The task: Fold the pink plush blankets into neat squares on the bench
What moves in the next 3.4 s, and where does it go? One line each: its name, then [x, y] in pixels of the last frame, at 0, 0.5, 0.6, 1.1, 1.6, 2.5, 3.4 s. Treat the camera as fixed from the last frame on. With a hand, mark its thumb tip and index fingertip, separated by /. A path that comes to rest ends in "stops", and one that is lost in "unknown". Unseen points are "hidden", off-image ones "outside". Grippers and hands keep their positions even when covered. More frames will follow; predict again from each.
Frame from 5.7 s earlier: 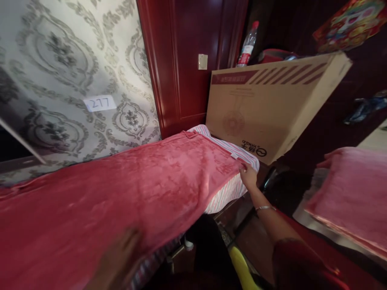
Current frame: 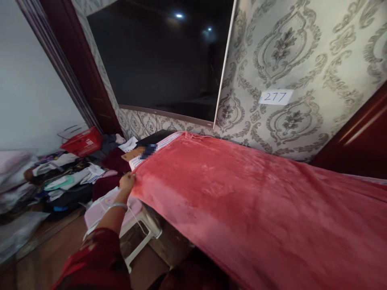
large pink plush blanket: [266, 205] [243, 194] [235, 185] [251, 179] [247, 177] [251, 196] [241, 187]
left hand: [133, 175]/[134, 174] [211, 171]/[212, 162] [228, 177]/[230, 166] [251, 190]/[254, 180] [250, 189]/[252, 179] [253, 195]/[260, 192] [289, 185]/[291, 177]

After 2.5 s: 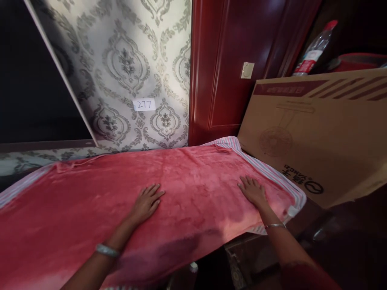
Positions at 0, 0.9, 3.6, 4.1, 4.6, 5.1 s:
large pink plush blanket: [158, 201] [158, 195] [168, 188] [172, 188] [161, 198] [158, 193]
left hand: [157, 200]/[163, 194] [180, 174]/[181, 167] [86, 172]/[84, 170] [80, 168]/[79, 169] [126, 161]/[129, 157] [127, 164]/[130, 165]
right hand: [239, 184]/[240, 178] [227, 142]/[226, 142] unknown

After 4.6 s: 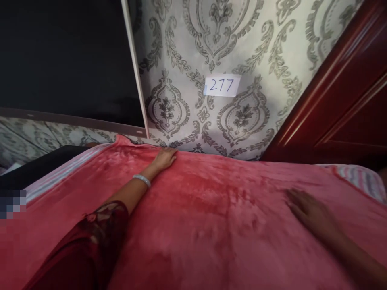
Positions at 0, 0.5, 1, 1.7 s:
large pink plush blanket: [212, 230] [208, 221] [211, 222] [212, 220]
left hand: [173, 157]/[177, 152] [175, 163]/[178, 164] [173, 161]/[175, 162] [172, 153]/[176, 150]

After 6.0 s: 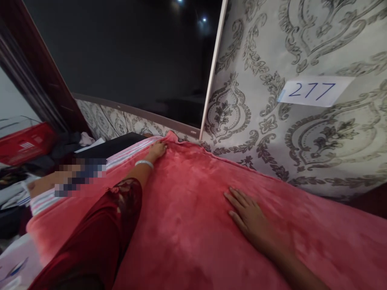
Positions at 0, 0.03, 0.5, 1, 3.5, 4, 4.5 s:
large pink plush blanket: [266, 242] [265, 241] [273, 251] [267, 246] outside outside outside
left hand: [166, 146]/[168, 145] [166, 145]/[167, 144] [170, 141]/[167, 138] [169, 140]/[165, 141] [5, 222]/[3, 230] unknown

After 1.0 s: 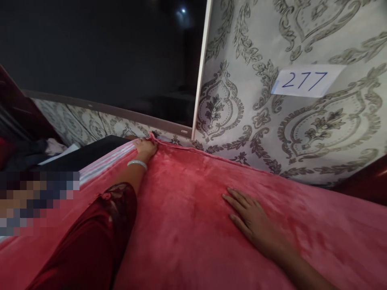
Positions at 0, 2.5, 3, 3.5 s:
large pink plush blanket: [266, 242] hidden outside outside
left hand: [156, 141]/[151, 143] outside unknown

